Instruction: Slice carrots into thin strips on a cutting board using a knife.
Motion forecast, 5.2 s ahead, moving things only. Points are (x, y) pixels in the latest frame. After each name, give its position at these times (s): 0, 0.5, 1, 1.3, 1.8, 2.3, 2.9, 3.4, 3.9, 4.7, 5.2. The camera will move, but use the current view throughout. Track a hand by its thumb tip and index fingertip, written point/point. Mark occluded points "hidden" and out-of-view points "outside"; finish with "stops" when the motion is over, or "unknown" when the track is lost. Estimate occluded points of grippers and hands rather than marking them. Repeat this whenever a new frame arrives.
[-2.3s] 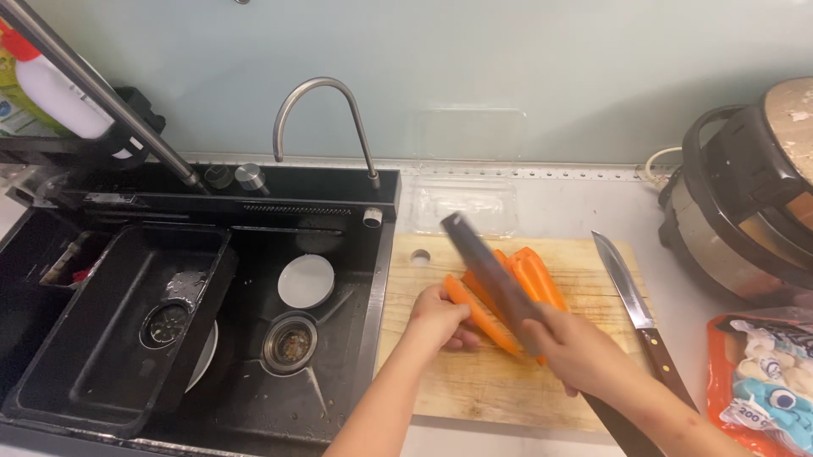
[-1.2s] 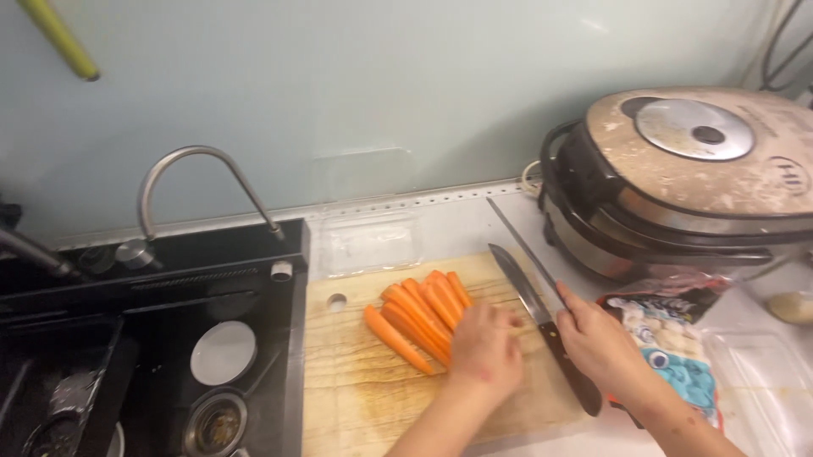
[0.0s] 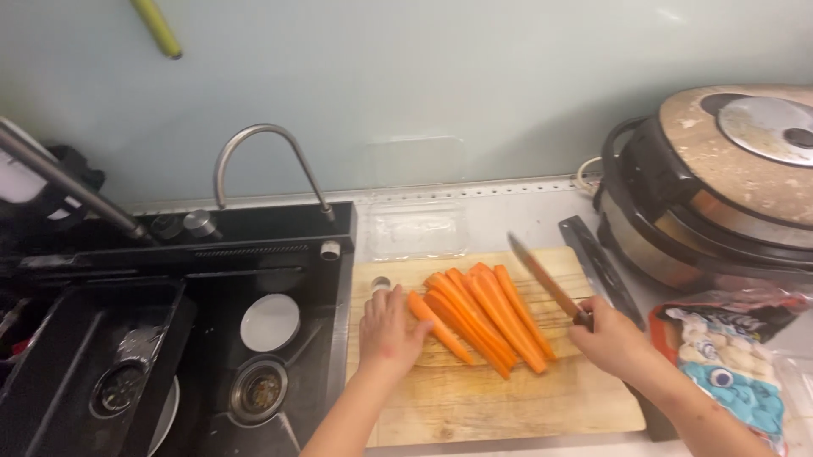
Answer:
pointed knife with wooden handle: (574, 311) (500, 334) (442, 343) (437, 346) (432, 341) (481, 381) (547, 375) (438, 354) (434, 351) (546, 423) (443, 365)
carrot slice cut into strips: (440, 329) (420, 335) (414, 334) (415, 338) (414, 337) (417, 334) (416, 327) (415, 335) (412, 337) (416, 329) (415, 337)
left hand: (427, 324)/(399, 285) (413, 322)/(398, 298) (398, 323)/(382, 308) (399, 324)/(387, 314) (397, 323)/(387, 313) (401, 323)/(386, 310) (401, 318)/(387, 309) (399, 321)/(388, 313) (398, 321)/(391, 317) (400, 318)/(400, 330) (396, 322)/(397, 330)
right hand: (570, 337)/(578, 314) (493, 346)/(497, 326) (455, 373)/(431, 322) (449, 371)/(426, 321) (426, 351)/(411, 311) (472, 385)/(441, 341) (543, 396)/(510, 356) (430, 360)/(414, 317) (429, 361)/(415, 315) (547, 432)/(508, 388) (433, 373)/(416, 329)

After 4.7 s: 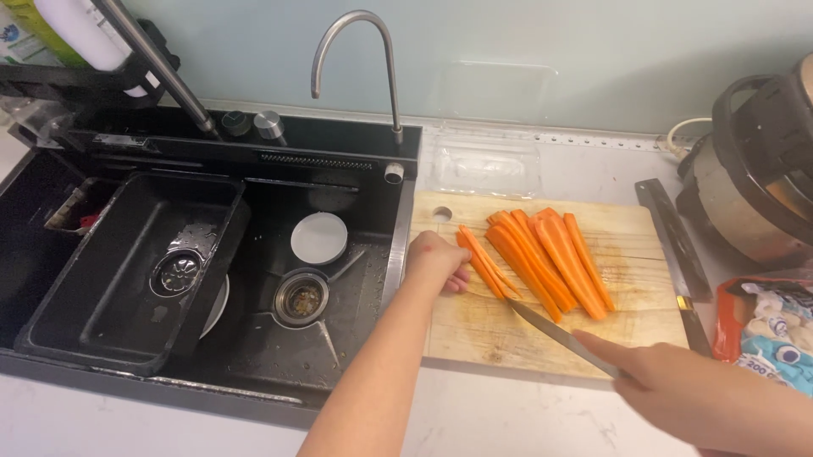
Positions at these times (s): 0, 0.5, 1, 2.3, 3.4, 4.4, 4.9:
pointed knife with wooden handle: (616, 371) (522, 298) (507, 292) (622, 256) (596, 265) (551, 277) (670, 375)
carrot slice cut into strips: (486, 265) (485, 272) (482, 263) (494, 277) (487, 171) stops
carrot slice cut into strips: hidden hidden hidden (536, 257) (522, 294) (508, 276) (508, 272)
left hand: (468, 254)/(465, 266) (464, 257)/(463, 265) (463, 254)/(462, 263) (468, 268)/(471, 256) (489, 269)/(502, 266) (499, 286)/(480, 244) (501, 283)/(481, 248)
right hand: (624, 377)/(579, 333) (518, 302)/(498, 260) (507, 290)/(492, 249) (610, 258)/(596, 222) (584, 269)/(579, 223) (548, 278)/(522, 244) (679, 382)/(625, 337)

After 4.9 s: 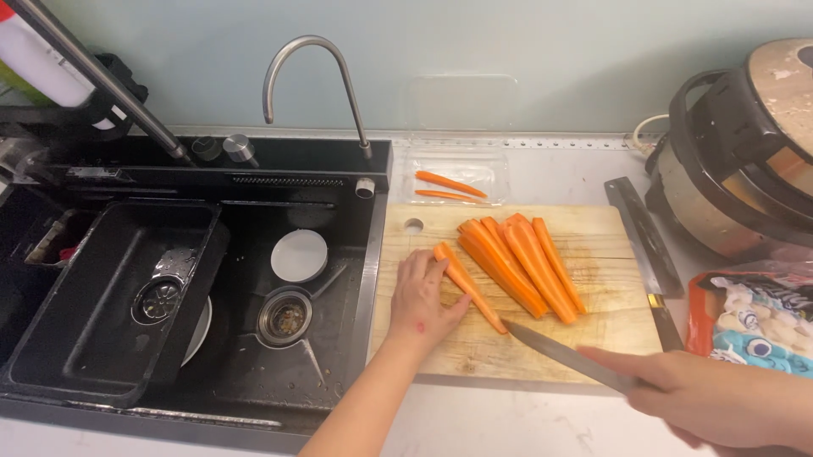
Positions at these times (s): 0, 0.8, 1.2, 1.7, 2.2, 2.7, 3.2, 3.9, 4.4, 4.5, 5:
pointed knife with wooden handle: (629, 383) (508, 295) (510, 295) (623, 379) (527, 299) (502, 297) (550, 329) (604, 324) (499, 305) stops
left hand: (466, 298)/(445, 264) (466, 300)/(444, 262) (466, 299)/(443, 264) (467, 296)/(441, 262) (436, 262)/(429, 266) stops
right hand: (636, 391)/(587, 347) (498, 299)/(480, 265) (505, 293)/(481, 260) (630, 381)/(582, 345) (517, 304)/(496, 263) (493, 299)/(472, 264) (552, 332)/(513, 294) (605, 335)/(575, 292) (490, 310)/(475, 272) (487, 310)/(470, 273) (500, 305)/(469, 264)

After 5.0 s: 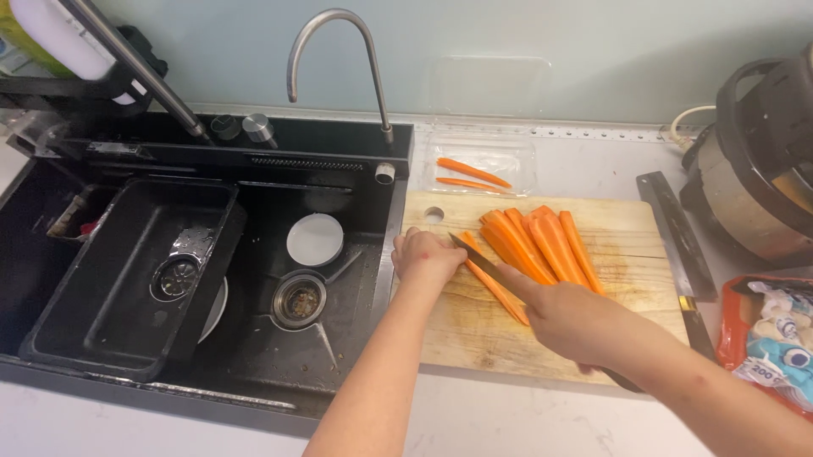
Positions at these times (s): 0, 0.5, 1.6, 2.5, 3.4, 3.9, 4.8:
pointed knife with wooden handle: (533, 303) (647, 371) (649, 245) (614, 262) (564, 254) (546, 285) (535, 281)
carrot slice cut into strips: (493, 281) (490, 270) (501, 161) (481, 162) stops
carrot slice cut into strips: hidden hidden (525, 263) (542, 267) (505, 289) (500, 279) (498, 277)
left hand: (463, 254)/(450, 255) (461, 253)/(451, 245) (479, 183)/(487, 141) (511, 249)/(517, 246) (475, 278)/(489, 268) (501, 298)/(476, 250) (504, 300)/(474, 257)
right hand: (537, 302)/(502, 258) (653, 372)/(602, 329) (634, 247)/(622, 216) (603, 260)/(591, 222) (542, 269)/(558, 213) (542, 291)/(525, 247) (528, 283)/(516, 245)

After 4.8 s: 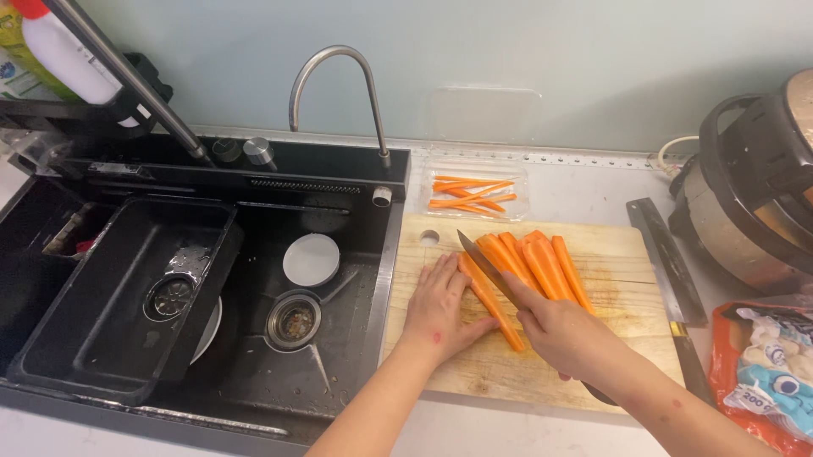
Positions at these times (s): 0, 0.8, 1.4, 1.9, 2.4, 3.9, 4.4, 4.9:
pointed knife with wooden handle: (526, 308) (629, 401) (537, 307) (524, 305) (531, 313) (517, 300) (574, 349) (658, 404)
left hand: (496, 326)/(467, 283) (497, 317)/(468, 278) (495, 320)/(469, 274) (496, 320)/(467, 272) (495, 321)/(466, 273) (488, 314)/(466, 274) (487, 311)/(465, 278) (484, 306)/(460, 275)
right hand: (518, 310)/(507, 272) (631, 403)/(585, 350) (528, 317)/(515, 280) (516, 309)/(503, 270) (528, 310)/(507, 271) (510, 304)/(494, 267) (575, 348)/(533, 310) (660, 412)/(608, 366)

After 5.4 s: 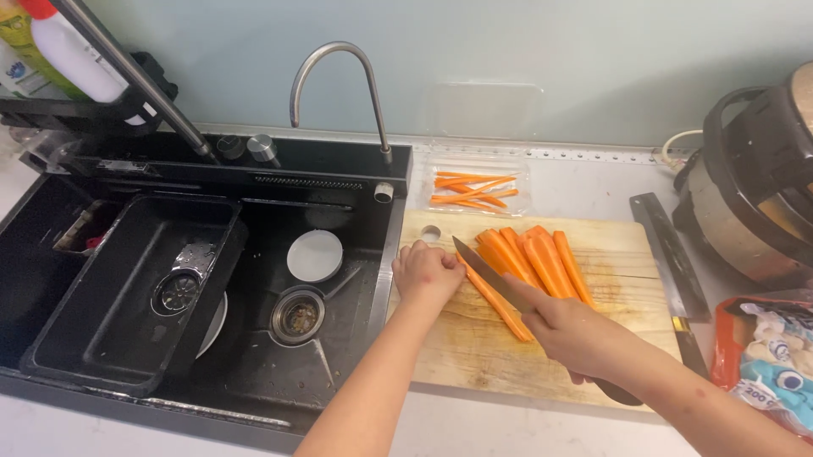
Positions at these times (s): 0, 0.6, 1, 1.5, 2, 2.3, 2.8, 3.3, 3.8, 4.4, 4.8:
pointed knife with wooden handle: (532, 311) (547, 315) (604, 365) (677, 317) (616, 285) (629, 267) (626, 271) (574, 301) (529, 309) (542, 317) (646, 404)
carrot slice cut into strips: (497, 300) (495, 292) (490, 284) (502, 305) (490, 304) (469, 249) (475, 192) stops
long carrot slice: hidden hidden hidden (528, 284) (528, 284) (528, 284) (528, 284) (495, 297) (493, 306) (495, 301) (489, 291)
left hand: (462, 268)/(455, 272) (461, 262)/(456, 272) (463, 262)/(457, 269) (469, 282)/(492, 265) (447, 300)/(456, 277) (459, 235)/(463, 220) (504, 222)/(520, 214) (453, 295)/(473, 275) (507, 332)/(463, 265) (513, 330)/(462, 265) (510, 325)/(461, 264)
right hand: (523, 316)/(507, 276) (549, 317)/(517, 276) (607, 362)/(558, 317) (665, 326)/(634, 285) (608, 283)/(595, 254) (621, 267)/(609, 239) (615, 269)/(606, 238) (568, 307)/(559, 264) (530, 318)/(509, 274) (547, 327)/(518, 280) (664, 417)/(612, 363)

